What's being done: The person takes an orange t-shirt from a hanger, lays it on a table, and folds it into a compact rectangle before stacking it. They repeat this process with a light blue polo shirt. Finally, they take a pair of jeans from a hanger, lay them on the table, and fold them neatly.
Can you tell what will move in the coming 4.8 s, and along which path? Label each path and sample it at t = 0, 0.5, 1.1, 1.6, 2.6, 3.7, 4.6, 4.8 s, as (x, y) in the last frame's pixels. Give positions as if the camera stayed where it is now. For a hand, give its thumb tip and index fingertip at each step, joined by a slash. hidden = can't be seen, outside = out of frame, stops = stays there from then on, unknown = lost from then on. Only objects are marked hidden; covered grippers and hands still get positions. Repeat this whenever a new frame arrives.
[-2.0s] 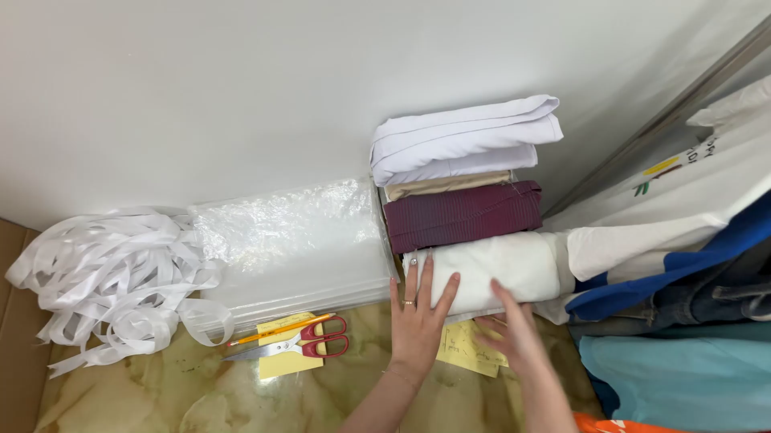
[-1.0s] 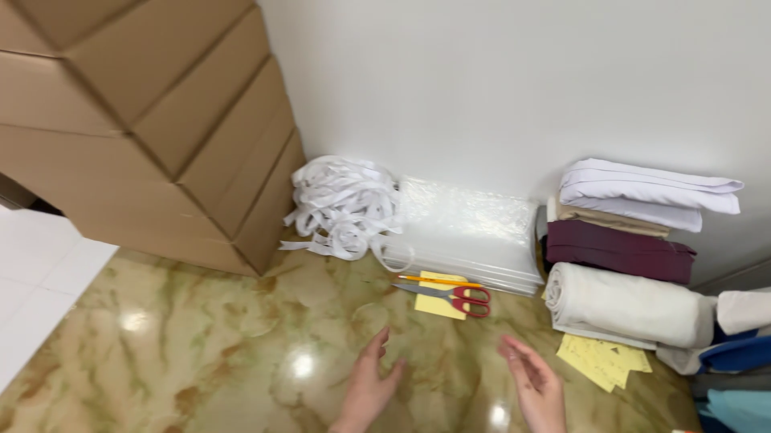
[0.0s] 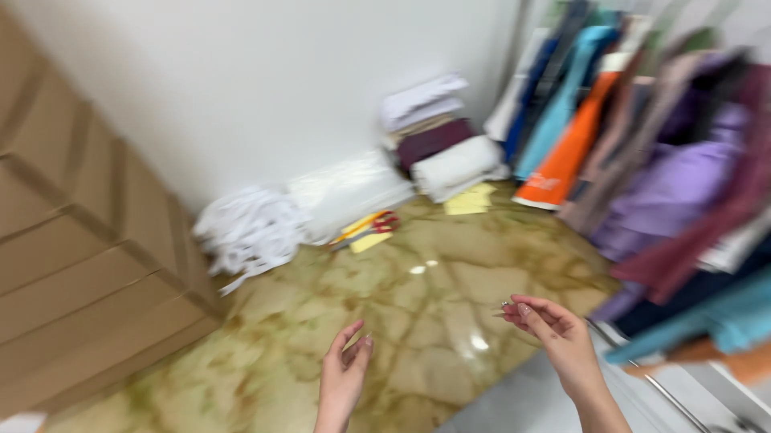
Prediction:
orange printed t-shirt: (711, 357) (711, 357) outside outside outside outside outside outside
left hand: (368, 341)/(365, 324) (627, 331)/(621, 315) outside outside outside outside outside outside
right hand: (523, 309)/(512, 299) outside outside outside outside outside outside outside

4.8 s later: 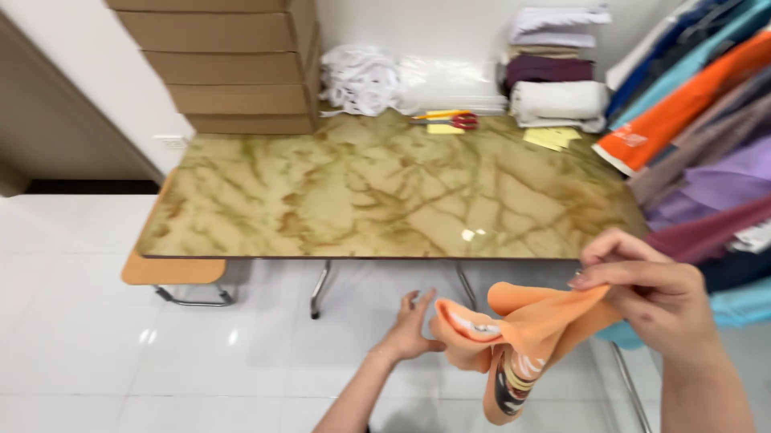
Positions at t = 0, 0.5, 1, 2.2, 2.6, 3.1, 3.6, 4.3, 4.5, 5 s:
orange printed t-shirt: (520, 337) (440, 290) (431, 302) (424, 194) (423, 203) (422, 223) (425, 215) (428, 203) (433, 207) (425, 182)
left hand: (447, 349)/(432, 290) (286, 298)/(285, 288) (212, 227)/(228, 219) (339, 133)/(333, 144) (343, 145)/(335, 151) (272, 196)/(266, 203) (334, 267)/(325, 276) (308, 223)/(303, 234) (304, 190)/(292, 207) (309, 154)/(298, 162)
right hand: (594, 282)/(576, 283) (555, 227)/(557, 213) (606, 282)/(610, 283) (480, 117)/(489, 122) (500, 145)/(510, 145) (552, 167)/(562, 168) (520, 267)/(543, 278) (479, 218)/(483, 216) (438, 196)/(438, 192) (435, 182)/(432, 180)

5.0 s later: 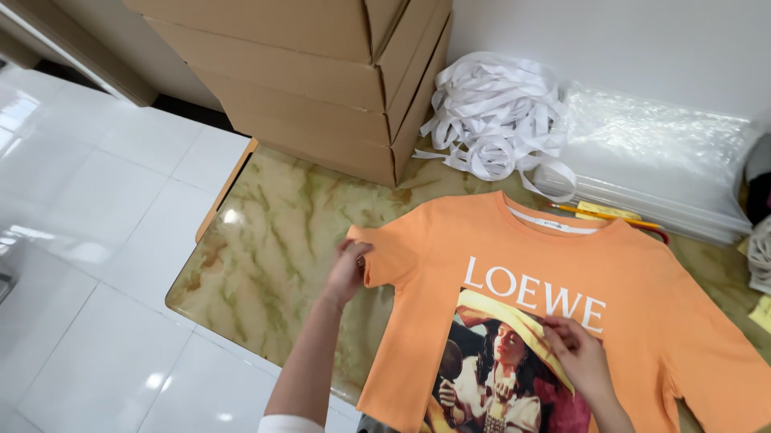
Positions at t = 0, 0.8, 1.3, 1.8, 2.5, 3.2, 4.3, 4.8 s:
orange printed t-shirt: (530, 331) (554, 333) (553, 333) (535, 348) (467, 329) (488, 336) (480, 339) (479, 341)
left hand: (370, 246)/(357, 239) (461, 277)/(473, 243) (465, 232)/(455, 200) (444, 345)/(433, 303) (594, 384)/(591, 350) (541, 294)/(580, 327) (537, 346)/(527, 333) (558, 381)/(555, 341)
right hand: (547, 332)/(543, 323) (466, 280)/(472, 252) (489, 337)/(514, 304) outside (697, 398)/(729, 424) (576, 366)/(587, 353) (599, 347)/(593, 314) (624, 309)/(639, 279)

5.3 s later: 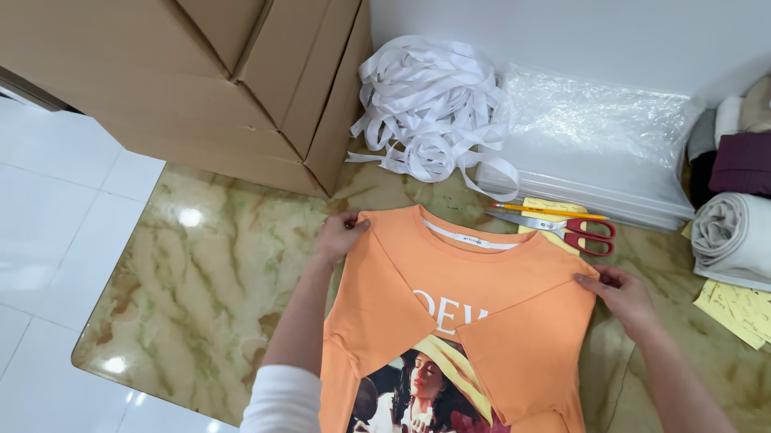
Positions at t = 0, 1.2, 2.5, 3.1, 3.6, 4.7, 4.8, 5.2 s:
orange printed t-shirt: (455, 337) (437, 379) (447, 392) (446, 390) (441, 418) (447, 429) (446, 426) (443, 415)
left hand: (367, 223)/(350, 231) (320, 286)/(332, 288) (324, 330)/(338, 319) (347, 308)/(337, 286) (330, 359)/(328, 361) (332, 362)/(326, 318) (329, 370)/(322, 333) (302, 370)/(315, 365)
right hand: (577, 279)/(581, 271) (590, 372)/(572, 361) (567, 387)/(565, 372) (559, 354)/(572, 333) (551, 424)/(561, 409) (556, 405)/(564, 360) (551, 404)/(559, 358) (575, 410)/(569, 390)

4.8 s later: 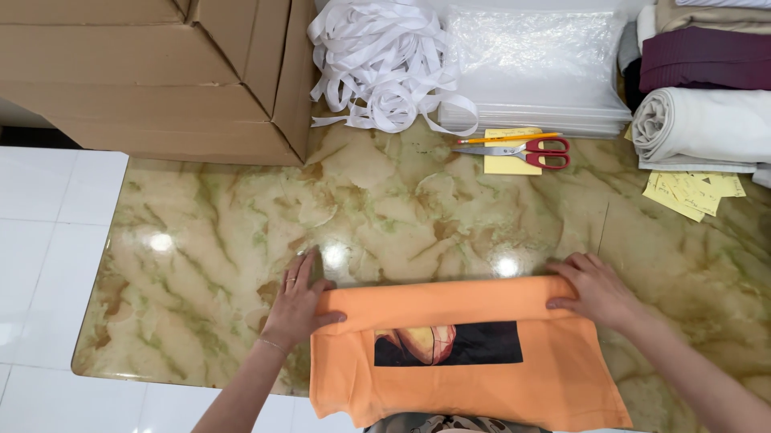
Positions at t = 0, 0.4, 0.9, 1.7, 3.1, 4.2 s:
orange printed t-shirt: (460, 343) (456, 333) (457, 332) (466, 340) (506, 342) (533, 345)
left hand: (344, 318)/(331, 289) (318, 322)/(331, 314) (343, 321)/(332, 298) (419, 326)/(414, 305) (516, 351)/(484, 379) (526, 348)/(514, 306)
right hand: (547, 305)/(548, 266) (568, 305)/(561, 288) (554, 313)/(550, 264) (526, 316)/(530, 302) (449, 327)/(429, 345) (596, 337)/(615, 322)

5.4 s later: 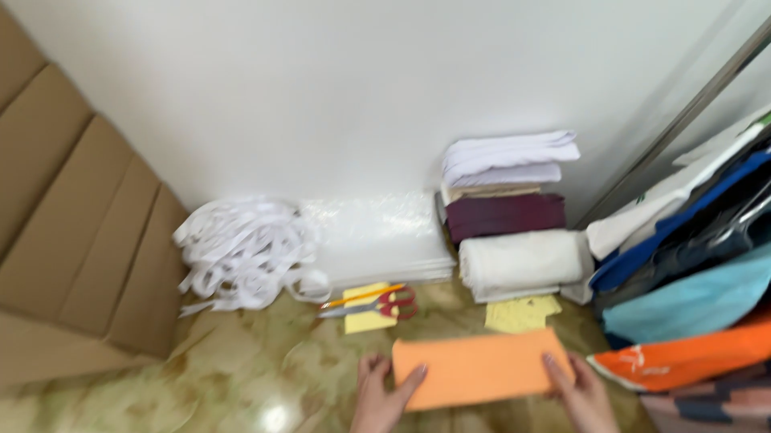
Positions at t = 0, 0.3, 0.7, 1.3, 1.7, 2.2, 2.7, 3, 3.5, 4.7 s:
orange printed t-shirt: (482, 368) (536, 216) (517, 210) stops
left hand: (422, 370)/(402, 370) (482, 213)/(465, 234) (476, 199)/(463, 217) (461, 239)/(436, 234) (399, 398)/(387, 383) outside outside outside outside outside
right hand: (548, 358)/(548, 356) (603, 211)/(604, 205) (568, 206)/(576, 199) (554, 247)/(562, 226) (553, 397)/(542, 382) outside outside outside outside outside

